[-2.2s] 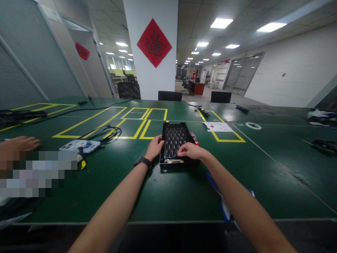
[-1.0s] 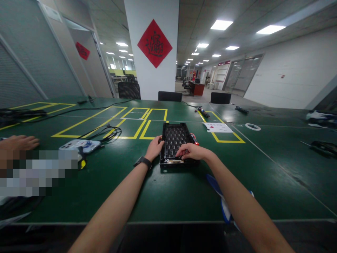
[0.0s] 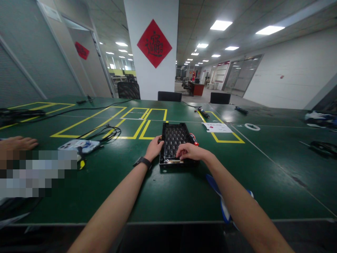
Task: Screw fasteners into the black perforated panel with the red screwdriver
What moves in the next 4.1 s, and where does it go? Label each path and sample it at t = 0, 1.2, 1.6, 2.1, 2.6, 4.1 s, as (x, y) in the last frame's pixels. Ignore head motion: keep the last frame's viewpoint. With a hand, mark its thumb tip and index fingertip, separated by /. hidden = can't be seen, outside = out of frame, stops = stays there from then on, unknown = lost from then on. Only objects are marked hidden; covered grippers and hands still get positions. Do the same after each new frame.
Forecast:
red and black screwdriver: (195, 139) (189, 125) (191, 127) (194, 127) (201, 127) (196, 128)
left hand: (163, 141)/(163, 136) (184, 152)/(182, 150) (183, 152)/(181, 154) (184, 157)/(182, 152) (183, 155)/(182, 153) (177, 141)/(180, 150)
right hand: (180, 160)/(177, 158) (187, 130)/(185, 131) (188, 135)/(184, 133) (190, 135)/(187, 132) (197, 134)/(193, 131) (192, 135)/(188, 133)

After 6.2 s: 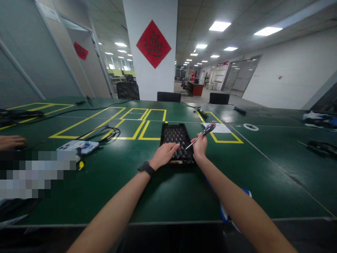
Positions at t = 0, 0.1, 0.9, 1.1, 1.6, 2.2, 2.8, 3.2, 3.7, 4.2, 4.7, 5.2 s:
red and black screwdriver: (204, 133) (200, 129) (185, 125) (186, 125) (187, 127) (189, 127) (188, 126) stops
left hand: (179, 145)/(180, 151) (181, 149)/(180, 150) (181, 152)/(181, 151) stops
right hand: (201, 132)/(197, 134) (197, 132)/(194, 133) (185, 135)/(181, 134) (185, 135)/(182, 135) (185, 135)/(181, 132) (186, 134)/(181, 131) (186, 135)/(182, 132) (185, 135)/(182, 132) (185, 135)/(181, 132) stops

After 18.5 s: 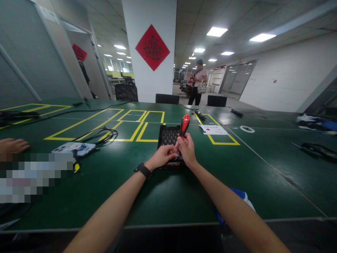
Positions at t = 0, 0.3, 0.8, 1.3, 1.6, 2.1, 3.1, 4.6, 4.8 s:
red and black screwdriver: (183, 130) (182, 129) (183, 129) (182, 129) (183, 129) (183, 129) (195, 133) stops
left hand: (178, 155)/(176, 156) (178, 155)/(178, 155) (179, 155)/(178, 154) (178, 155)/(177, 155) (178, 154)/(178, 155) (178, 155)/(177, 156) (173, 146)/(167, 147) (173, 146)/(175, 144) (172, 146)/(175, 144)
right hand: (180, 138)/(180, 136) (182, 137)/(178, 135) (180, 138)/(180, 136) (182, 137)/(178, 135) (181, 138)/(180, 135) (181, 138)/(181, 136) (191, 136)/(192, 135) (191, 135)/(191, 134) (188, 136)/(189, 135)

